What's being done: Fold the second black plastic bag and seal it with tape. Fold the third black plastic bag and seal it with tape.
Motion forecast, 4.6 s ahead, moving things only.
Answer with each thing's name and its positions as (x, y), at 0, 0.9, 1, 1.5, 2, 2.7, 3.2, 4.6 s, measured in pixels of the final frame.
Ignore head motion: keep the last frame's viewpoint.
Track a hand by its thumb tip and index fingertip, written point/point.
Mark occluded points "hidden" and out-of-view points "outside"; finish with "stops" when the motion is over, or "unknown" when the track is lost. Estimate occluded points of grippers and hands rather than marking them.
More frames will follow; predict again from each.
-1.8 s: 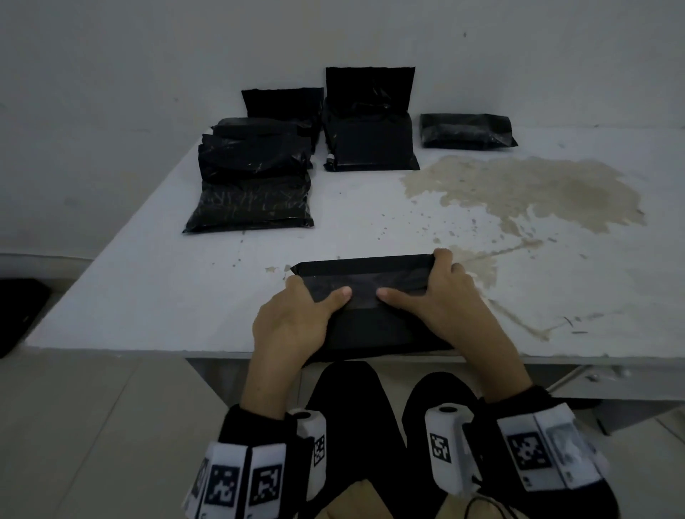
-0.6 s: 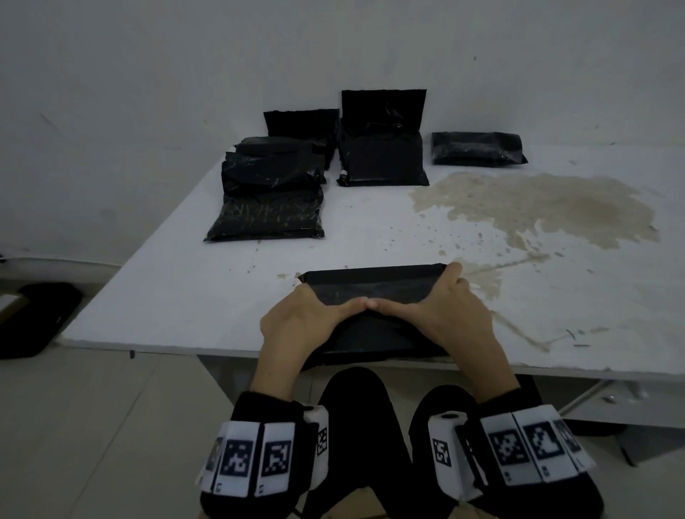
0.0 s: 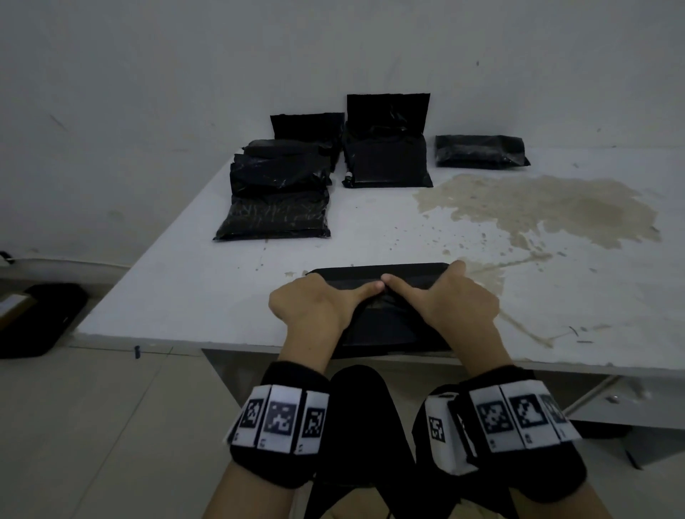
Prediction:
folded black plastic bag: (380, 308) (380, 308) (381, 307) (392, 246) (527, 92) (509, 126) (500, 133) (517, 74)
black plastic bag with flap: (387, 158) (387, 158) (387, 158) (387, 158) (387, 158) (387, 158) (387, 158) (404, 128)
left hand: (389, 285)/(326, 318) (343, 280)/(322, 308) (336, 278)/(320, 310) (328, 204)/(312, 252) (434, 134)/(429, 155) (447, 169)/(451, 163) (445, 146)/(454, 147) (357, 91)/(363, 90)
right hand: (387, 274)/(451, 282) (390, 294)/(454, 233) (426, 279)/(461, 252) (457, 241)/(432, 248) (558, 136)/(563, 114) (534, 168)/(526, 164) (521, 147)/(544, 141) (452, 117)/(446, 108)

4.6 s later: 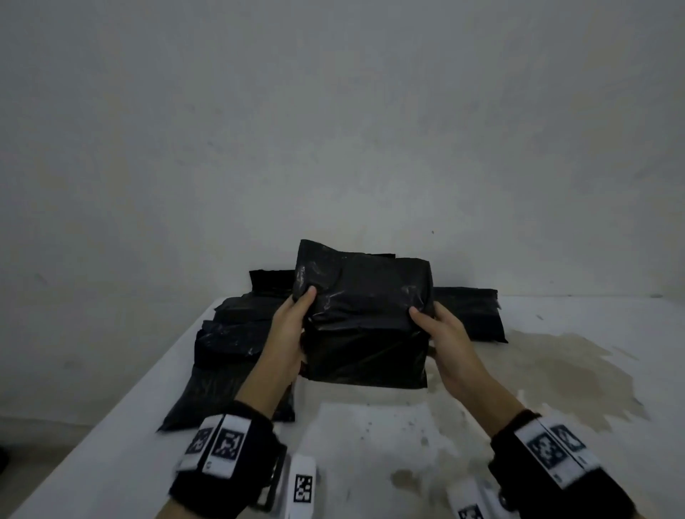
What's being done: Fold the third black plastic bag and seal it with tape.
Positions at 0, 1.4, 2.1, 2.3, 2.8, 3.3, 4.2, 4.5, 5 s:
black plastic bag with flap: (364, 319) (365, 420) (368, 435) (370, 441) (373, 448) (380, 444) (389, 455) (390, 452) (390, 461)
left hand: (317, 286)/(325, 281) (295, 340)/(293, 343) (317, 361)/(311, 345) (331, 372)/(321, 350) (316, 362)/(305, 367) (294, 365)/(285, 359) (306, 370)/(289, 366) (311, 364)/(282, 359) (298, 371)/(292, 354)
right hand: (409, 308)/(403, 299) (440, 345)/(448, 348) (401, 355)/(410, 350) (403, 356)/(404, 356) (428, 370)/(435, 367) (442, 367)/(466, 361) (458, 360)/(468, 356) (460, 356)/(470, 356) (471, 363)/(487, 352)

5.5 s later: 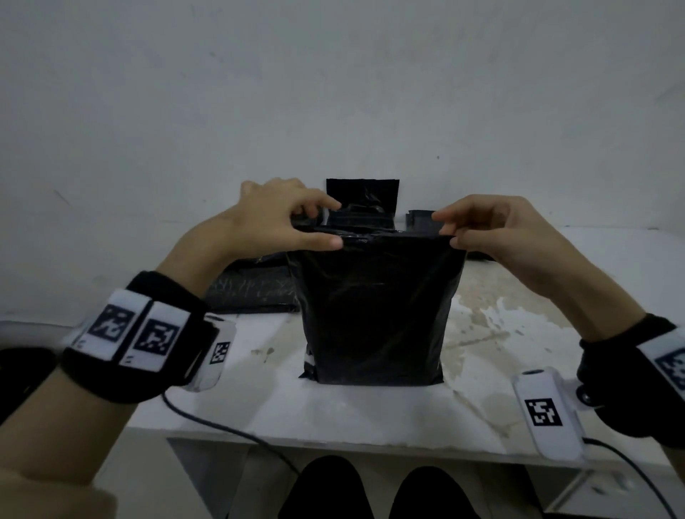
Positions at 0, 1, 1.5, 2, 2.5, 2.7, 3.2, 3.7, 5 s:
black plastic bag with flap: (375, 307) (371, 308) (370, 310) (376, 310) (378, 313) (378, 313) (377, 312) (387, 311) (390, 314)
left hand: (344, 246)/(343, 213) (362, 238)/(352, 243) (343, 244)/(352, 229) (358, 243)/(347, 244) (348, 250)/(342, 243) (342, 253)/(346, 238) (330, 249)/(336, 229) (332, 243)/(329, 235) (323, 242)/(315, 239)
right hand: (450, 242)/(433, 221) (380, 236)/(400, 238) (396, 237)/(401, 240) (402, 231)/(413, 235) (415, 244)/(412, 234) (418, 250)/(433, 245) (430, 247)/(448, 251) (447, 238)/(460, 243) (463, 252)/(471, 238)

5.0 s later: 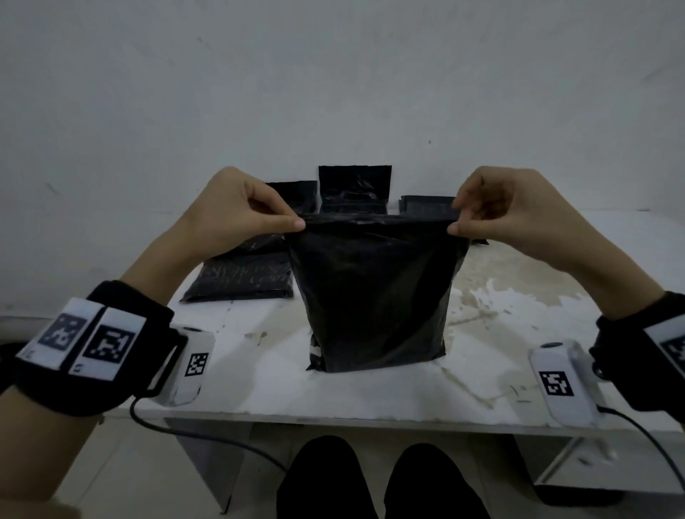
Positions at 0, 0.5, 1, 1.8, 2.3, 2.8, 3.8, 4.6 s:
black plastic bag with flap: (377, 292) (370, 289) (372, 288) (369, 281) (361, 339) (359, 350) (356, 344) (353, 336)
left hand: (309, 222)/(302, 220) (300, 220)/(302, 198) (324, 206)/(326, 202) (342, 201)/(344, 199) (327, 234)/(328, 234) (335, 278)/(331, 280) (317, 280)/(314, 277) (315, 266)/(314, 255)
right hand: (447, 230)/(455, 216) (445, 236)/(427, 225) (384, 226)/(384, 223) (413, 204)/(406, 207) (383, 233)/(384, 238) (371, 269)/(374, 279) (394, 273)/(397, 276) (401, 268)/(403, 272)

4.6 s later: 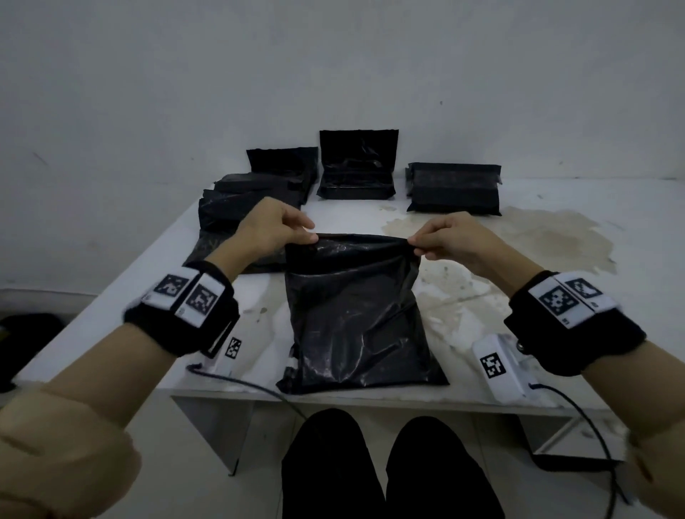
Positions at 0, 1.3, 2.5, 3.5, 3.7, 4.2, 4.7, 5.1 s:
black plastic bag with flap: (356, 312) (362, 353) (360, 353) (355, 352) (360, 358) (368, 361) (375, 367) (369, 365)
left hand: (316, 239)/(315, 227) (301, 364)/(319, 356) (305, 305)/(274, 319) (367, 381)/(364, 351) (367, 383)/(362, 359) (353, 373)/(347, 339) (367, 359)/(372, 344) (360, 351)/(365, 348)
right hand: (409, 242)/(411, 245) (425, 347)/(416, 344) (336, 388)/(350, 350) (369, 386)/(364, 357) (455, 317)/(466, 289) (439, 326)/(433, 298) (447, 336)/(436, 327) (385, 376)/(379, 353)

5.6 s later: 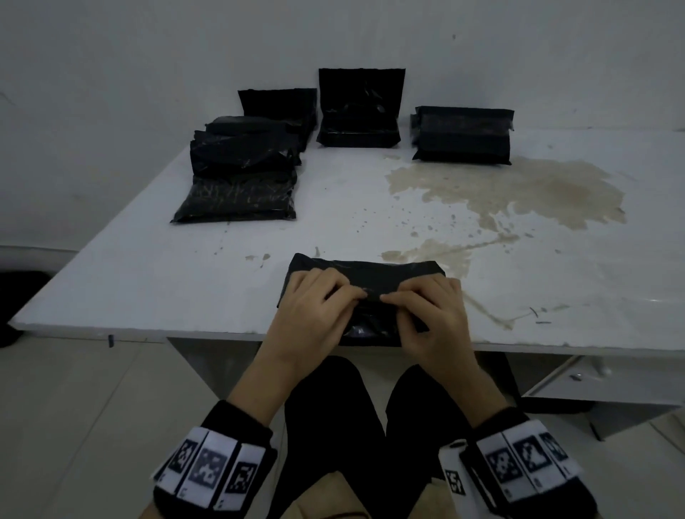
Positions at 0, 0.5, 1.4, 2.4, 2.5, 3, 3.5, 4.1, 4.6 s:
left hand: (351, 294)/(357, 290) (295, 249)/(302, 251) (289, 303)/(290, 322) (369, 333)/(386, 295) (366, 329)/(386, 293) (369, 328)/(383, 294) (366, 327)/(381, 289) (374, 329)/(362, 306) (371, 328)/(372, 302)
right hand: (404, 300)/(385, 296) (364, 326)/(381, 309) (370, 318)/(383, 306) (476, 276)/(477, 239) (453, 250)/(462, 233) (429, 248)/(433, 234) (392, 308)/(389, 282) (396, 332)/(390, 303) (392, 327)/(385, 306)

